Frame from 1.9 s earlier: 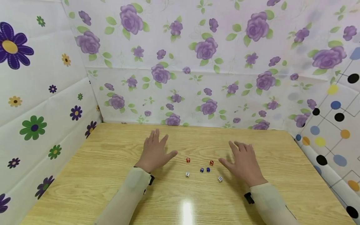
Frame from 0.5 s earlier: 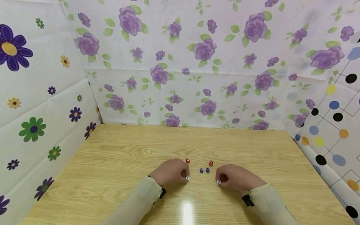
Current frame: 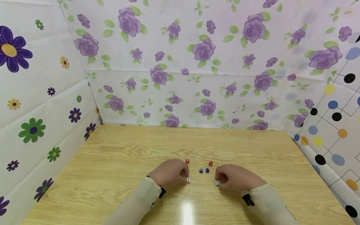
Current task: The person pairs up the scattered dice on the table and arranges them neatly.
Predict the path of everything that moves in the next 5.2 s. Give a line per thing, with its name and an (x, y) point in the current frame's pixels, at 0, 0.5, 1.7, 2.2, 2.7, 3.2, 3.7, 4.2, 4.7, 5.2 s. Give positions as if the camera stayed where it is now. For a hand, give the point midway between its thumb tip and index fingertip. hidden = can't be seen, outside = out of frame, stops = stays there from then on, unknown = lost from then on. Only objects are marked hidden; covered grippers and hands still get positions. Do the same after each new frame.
white die: (188, 180) (189, 181) (192, 185) (193, 186) (192, 185) (194, 187) (195, 188) stops
white die: (217, 182) (216, 184) (212, 187) (213, 187) (212, 187) (210, 188) (208, 189) (207, 189) stops
left hand: (185, 177) (186, 180) (189, 184) (189, 182) (188, 179) (190, 186) (190, 187) (191, 187) stops
right hand: (215, 181) (213, 183) (211, 185) (212, 184) (212, 182) (208, 186) (207, 185) (206, 187) stops

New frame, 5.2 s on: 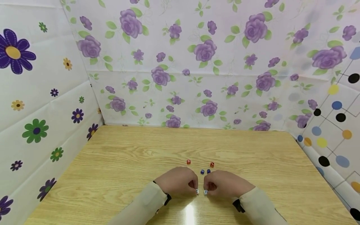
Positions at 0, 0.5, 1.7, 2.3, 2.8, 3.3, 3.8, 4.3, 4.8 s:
left hand: (193, 190) (194, 192) (194, 193) (195, 194) (195, 194) (192, 178) (188, 159) (191, 160) (197, 168)

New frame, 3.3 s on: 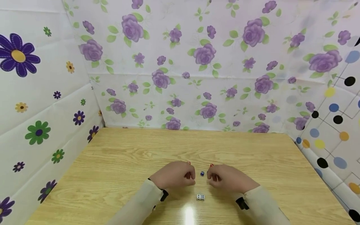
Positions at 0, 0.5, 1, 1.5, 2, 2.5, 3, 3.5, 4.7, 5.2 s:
blue die: (208, 173) (208, 173) (208, 173) (208, 173) (205, 178) (205, 178) (204, 178) stops
left hand: (191, 179) (187, 160) (191, 162) (197, 169) (198, 175) (195, 174) stops

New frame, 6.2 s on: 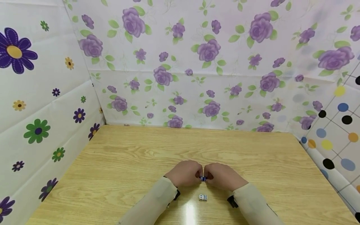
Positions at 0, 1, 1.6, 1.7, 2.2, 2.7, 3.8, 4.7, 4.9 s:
red die: hidden (190, 163) (191, 163) (191, 163) (193, 165) (196, 167) (198, 167) stops
left hand: (198, 178) (188, 160) (187, 161) (188, 162) (190, 165) (192, 167) (195, 166) stops
right hand: (203, 178) (215, 162) (211, 163) (210, 164) (210, 166) stops

